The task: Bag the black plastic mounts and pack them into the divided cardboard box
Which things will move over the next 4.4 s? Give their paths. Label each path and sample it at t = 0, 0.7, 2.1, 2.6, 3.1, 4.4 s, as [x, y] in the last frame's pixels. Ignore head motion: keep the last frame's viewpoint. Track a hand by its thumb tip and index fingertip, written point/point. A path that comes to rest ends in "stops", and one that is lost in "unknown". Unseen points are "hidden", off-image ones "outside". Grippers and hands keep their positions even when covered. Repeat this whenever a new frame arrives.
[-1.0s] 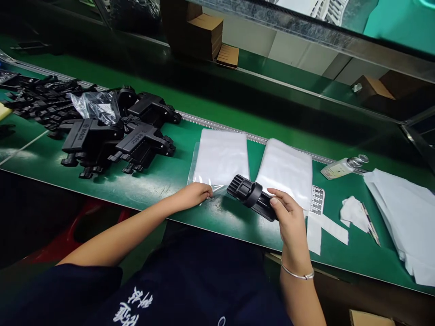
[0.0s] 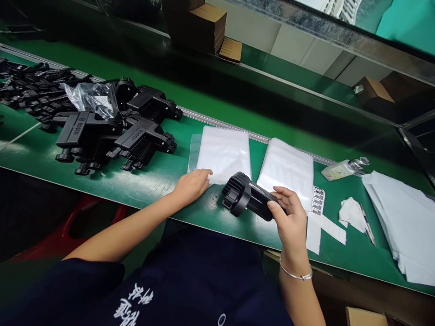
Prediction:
black plastic mount: [250, 197] [266, 225] [253, 187] [246, 180] hidden [283, 261]
clear plastic bag: [213, 161] [218, 162] [225, 168] [234, 179] [221, 188] [291, 252]
left hand: [207, 182]/[212, 177] [222, 183]/[229, 175] [248, 167]/[260, 164] [243, 157]/[253, 152] [273, 218]/[286, 230] [256, 250]/[287, 214]
right hand: [267, 200]/[273, 189] [274, 220]/[275, 206] [257, 192]/[261, 186] [250, 191]/[252, 184] unknown

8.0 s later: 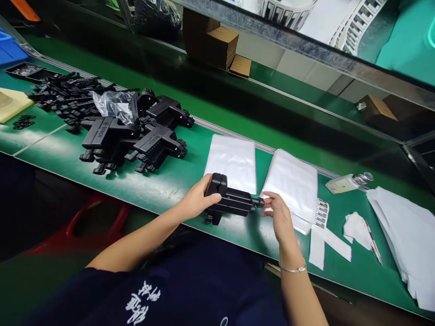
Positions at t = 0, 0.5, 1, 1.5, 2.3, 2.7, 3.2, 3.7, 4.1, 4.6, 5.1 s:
black plastic mount: [230, 199] [231, 203] [237, 202] [230, 200] [230, 205] [234, 206] [237, 202] [238, 194] [240, 191] [242, 187] [244, 188]
left hand: [225, 194]/[222, 182] [227, 182]/[228, 191] [223, 211]/[234, 199] [221, 211]/[221, 182] [222, 210]/[223, 185] [221, 198]/[220, 182] [225, 212]/[223, 187] [222, 178]/[225, 175] [229, 182]/[228, 172] [235, 178]/[234, 170] [237, 181]/[234, 170]
right hand: [269, 200]/[257, 196] [258, 213]/[253, 205] [265, 210]/[269, 199] [263, 215]/[264, 202] [261, 227]/[258, 218] [262, 223]/[257, 208] [267, 200]/[251, 197] [260, 198]/[257, 196] [264, 194]/[259, 195] [265, 194]/[261, 189] [268, 192]/[261, 194]

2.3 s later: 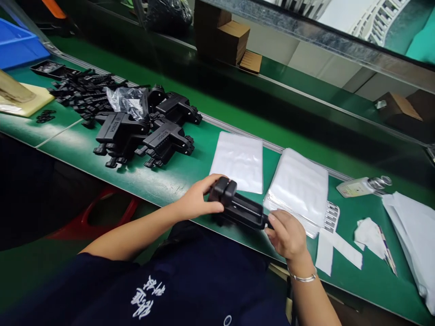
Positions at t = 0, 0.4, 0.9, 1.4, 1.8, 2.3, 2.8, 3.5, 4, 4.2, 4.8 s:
black plastic mount: [237, 205] [240, 206] [242, 202] [244, 194] [247, 190] [249, 187] [251, 188] [234, 173] [245, 187] [250, 196] [247, 204]
left hand: [228, 209]/[230, 183] [227, 197]/[227, 181] [231, 211]/[230, 186] [229, 177]/[232, 173] [236, 181]/[235, 170] [242, 177]/[241, 169] [244, 180]/[241, 169] [213, 152]/[223, 161] [228, 162]/[234, 166] [244, 199]/[251, 166] [247, 194]/[253, 171]
right hand: [267, 229]/[264, 219] [268, 225]/[264, 209] [274, 201]/[257, 197] [267, 199]/[263, 196] [271, 195]/[265, 196] [272, 195]/[268, 190] [275, 193]/[268, 194] [255, 204]/[256, 187] [263, 201]/[270, 181] [269, 194]/[260, 191] [266, 201]/[257, 195]

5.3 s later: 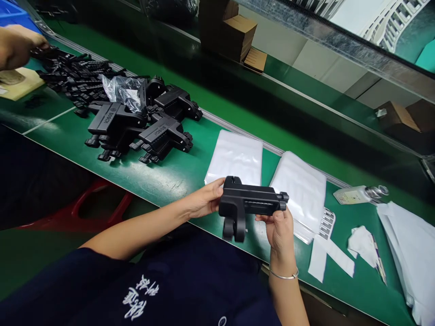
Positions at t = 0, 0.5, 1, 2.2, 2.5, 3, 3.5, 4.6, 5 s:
black plastic mount: [247, 203] [228, 202] [229, 187] [246, 197] [246, 197] [232, 191] [233, 201] stops
barcode label strip: [322, 241] [322, 241] [330, 240] [326, 256] [327, 247] [327, 236] stops
small barcode sticker: hidden hidden hidden hidden [373, 244] [320, 219] [241, 200] stops
left hand: [225, 189]/[237, 182] [231, 177]/[239, 184] [232, 172]/[227, 167] [349, 256]/[341, 250] [330, 269]/[348, 265] [225, 176]/[232, 170] [230, 194]/[238, 184] unknown
right hand: [275, 210]/[267, 201] [236, 216]/[245, 201] [330, 241]/[322, 237] [348, 271]/[345, 269] [351, 253]/[366, 245] [328, 220]/[317, 219] [244, 197]/[244, 205] stops

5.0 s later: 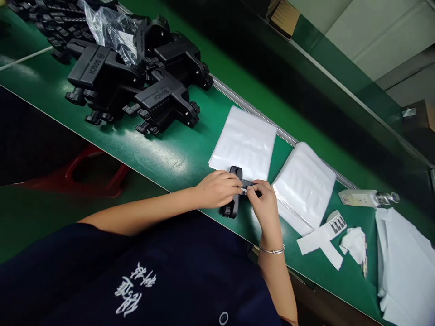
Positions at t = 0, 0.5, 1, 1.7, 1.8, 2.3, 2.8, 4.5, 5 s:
black plastic mount: [238, 189] [246, 192] [254, 199] [323, 219] [325, 220] [319, 215] [300, 204] [324, 249] hidden
small barcode sticker: [245, 190] [247, 193] [249, 199] [303, 211] [304, 212] [299, 207] hidden hidden hidden
clear plastic bag: hidden hidden [254, 150] [248, 151] [245, 159] [229, 202] [243, 169] [249, 168] [242, 184]
left hand: [233, 194]/[241, 195] [241, 196]/[245, 196] [235, 159]/[243, 158] [219, 177]/[233, 175] [218, 198]/[232, 185] [205, 215]/[215, 215] [223, 176]/[222, 182] [239, 182]/[241, 188] [245, 193]/[243, 196]
right hand: [250, 187]/[249, 195] [256, 197]/[258, 184] [261, 210]/[266, 191] [304, 228]/[342, 224] [305, 228]/[346, 227] [300, 224]/[342, 227] [304, 217]/[310, 200] [305, 225]/[284, 209] unknown

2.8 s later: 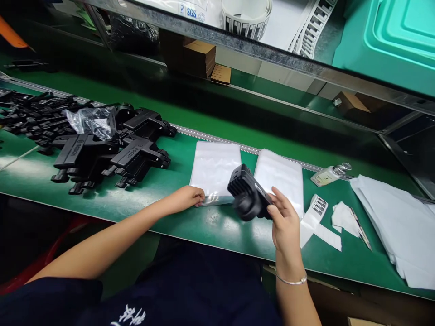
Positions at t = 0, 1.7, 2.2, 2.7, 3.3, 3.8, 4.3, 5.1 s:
black plastic mount: [251, 195] [287, 225] hidden hidden [241, 224] [257, 228] [268, 225] [278, 238]
clear plastic bag: [216, 187] [222, 185] [219, 200] [215, 207] [215, 207] [222, 204] [223, 200] [221, 199]
left hand: [201, 200]/[202, 205] [217, 200]/[222, 204] [225, 207]/[224, 211] [225, 196]/[235, 186] [229, 186]/[242, 186] [232, 211]/[230, 204] [218, 217]/[221, 216] [209, 219]/[223, 211]
right hand: [266, 205]/[270, 191] [276, 214]/[258, 208] unknown

